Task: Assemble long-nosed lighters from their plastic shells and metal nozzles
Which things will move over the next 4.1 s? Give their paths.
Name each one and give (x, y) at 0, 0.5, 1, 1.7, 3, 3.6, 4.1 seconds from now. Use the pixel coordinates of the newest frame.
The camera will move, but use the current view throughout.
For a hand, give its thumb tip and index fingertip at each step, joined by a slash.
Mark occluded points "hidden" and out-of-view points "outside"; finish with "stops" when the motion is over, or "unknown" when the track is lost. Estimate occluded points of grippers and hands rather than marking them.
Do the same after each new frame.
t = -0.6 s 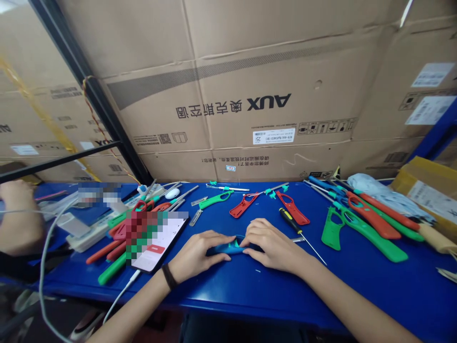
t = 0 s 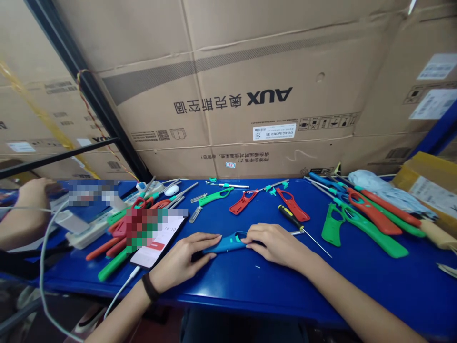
left hand: (214, 255)/(225, 239) (213, 253)/(224, 239) (216, 254)/(226, 239) (221, 251)/(225, 240) (233, 246)/(239, 236) (237, 245)/(238, 233) (237, 247)/(239, 236)
right hand: (247, 244)/(243, 245) (247, 246)/(242, 248) (252, 247)/(244, 247) (248, 244)/(240, 237) (247, 245)/(247, 242) (248, 238)/(246, 235) (246, 242)/(244, 242)

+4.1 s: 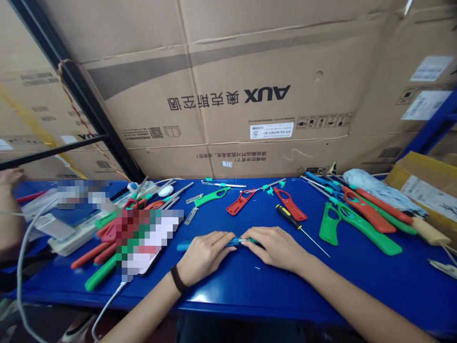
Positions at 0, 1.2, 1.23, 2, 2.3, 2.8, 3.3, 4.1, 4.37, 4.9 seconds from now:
blue long-nosed lighter: (233, 242) (233, 242) (233, 242) (231, 229) (236, 240) (231, 252) (228, 248) (232, 246) (231, 250) (230, 255)
left hand: (235, 249)/(237, 238) (235, 250)/(237, 238) (235, 251)/(237, 237) (206, 242)/(205, 234) (218, 252)/(217, 241) (231, 245)/(226, 262) (234, 261)/(224, 263) (242, 261)/(232, 262) (231, 250)/(219, 260) (227, 246)/(217, 262)
right hand: (244, 243)/(242, 243) (242, 245)/(238, 239) (242, 244)/(238, 240) (248, 234)/(244, 226) (242, 247)/(237, 236) (240, 255)/(238, 250) (243, 255)/(237, 225) (244, 251)/(242, 242) (246, 250)/(241, 247) (245, 256)/(235, 253)

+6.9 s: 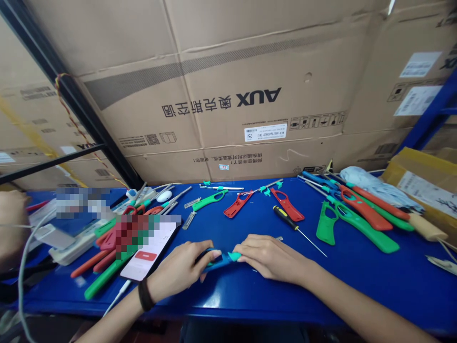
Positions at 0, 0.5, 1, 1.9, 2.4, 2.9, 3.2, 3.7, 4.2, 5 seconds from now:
blue long-nosed lighter: (225, 259) (226, 257) (223, 244) (219, 255) (221, 250) (228, 234) (235, 233) (236, 231) (243, 222) (233, 232)
black and yellow screwdriver: (293, 226) (293, 226) (293, 226) (293, 226) (293, 226) (293, 226) (293, 226) (293, 226) (287, 210) (282, 213)
left hand: (221, 250)/(210, 268) (225, 248)/(214, 265) (199, 240)/(189, 264) (191, 239)/(177, 256) (195, 235)/(191, 250) (203, 222)/(188, 243) (204, 222)/(203, 229) (197, 241)/(202, 226) (212, 230)/(219, 227) (253, 263)/(251, 266)
right hand: (241, 259)/(235, 260) (241, 257)/(234, 258) (243, 243)/(235, 239) (238, 260)/(240, 272) (242, 252)/(234, 253) (249, 236)/(242, 228) (258, 234)/(257, 233) (247, 258)/(251, 249) (277, 209)/(279, 208) (271, 214)/(278, 212)

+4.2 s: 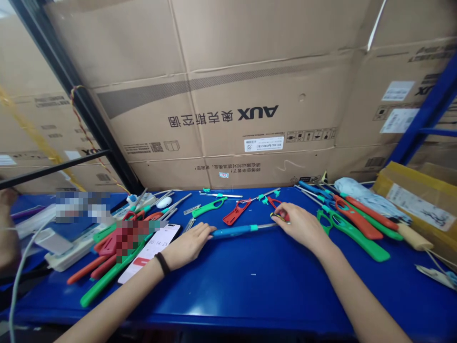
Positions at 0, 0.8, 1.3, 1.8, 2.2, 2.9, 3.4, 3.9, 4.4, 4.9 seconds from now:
blue long-nosed lighter: (241, 230) (232, 239) (232, 239) (232, 239) (230, 241) (232, 241) (231, 240) (231, 240) (231, 238) (229, 236)
black and yellow screwdriver: (284, 218) (280, 221) (281, 212) (279, 214) (277, 214) (277, 217) (276, 216) (276, 217) (275, 216) (273, 203)
tiny silver screw: (253, 274) (255, 274) (222, 248) (195, 227) (194, 235) (197, 233) (197, 234) hidden hidden hidden
left hand: (212, 236)/(218, 234) (252, 270)/(249, 273) (255, 270)/(254, 276) (195, 226)/(195, 228) (198, 233)/(197, 234) (198, 231)/(198, 234) (199, 231)/(198, 234) (197, 234)/(198, 237) (197, 238)/(198, 241) (197, 250)/(200, 250)
right hand: (274, 216)/(276, 216) (268, 222)/(276, 220) (268, 209)/(272, 208) (266, 212)/(270, 209) (265, 213)/(269, 210) (264, 215)/(268, 211) (263, 216)/(268, 212) (264, 215)/(268, 213) (264, 215)/(268, 213) (268, 200)/(272, 193)

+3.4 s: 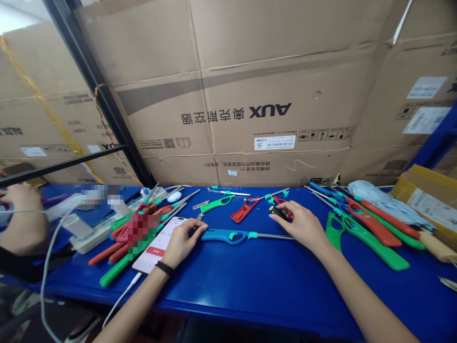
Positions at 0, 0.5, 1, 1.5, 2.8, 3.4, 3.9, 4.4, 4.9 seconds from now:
blue long-nosed lighter: (239, 236) (238, 236) (238, 234) (236, 232) (226, 235) stops
black and yellow screwdriver: (285, 215) (285, 216) (284, 215) (285, 201) (193, 219) (196, 216) (191, 219) stops
left hand: (207, 226)/(206, 228) (206, 229)/(206, 231) (205, 232)/(206, 235) (205, 243)/(208, 244) (212, 254)/(209, 242) stops
right hand: (272, 215)/(276, 211) (272, 214)/(277, 212) (272, 214)/(277, 212) (277, 198)/(282, 192) (191, 216)/(201, 203) (194, 213)/(205, 201) (188, 219)/(199, 206) (191, 216)/(201, 204) (187, 219)/(202, 209)

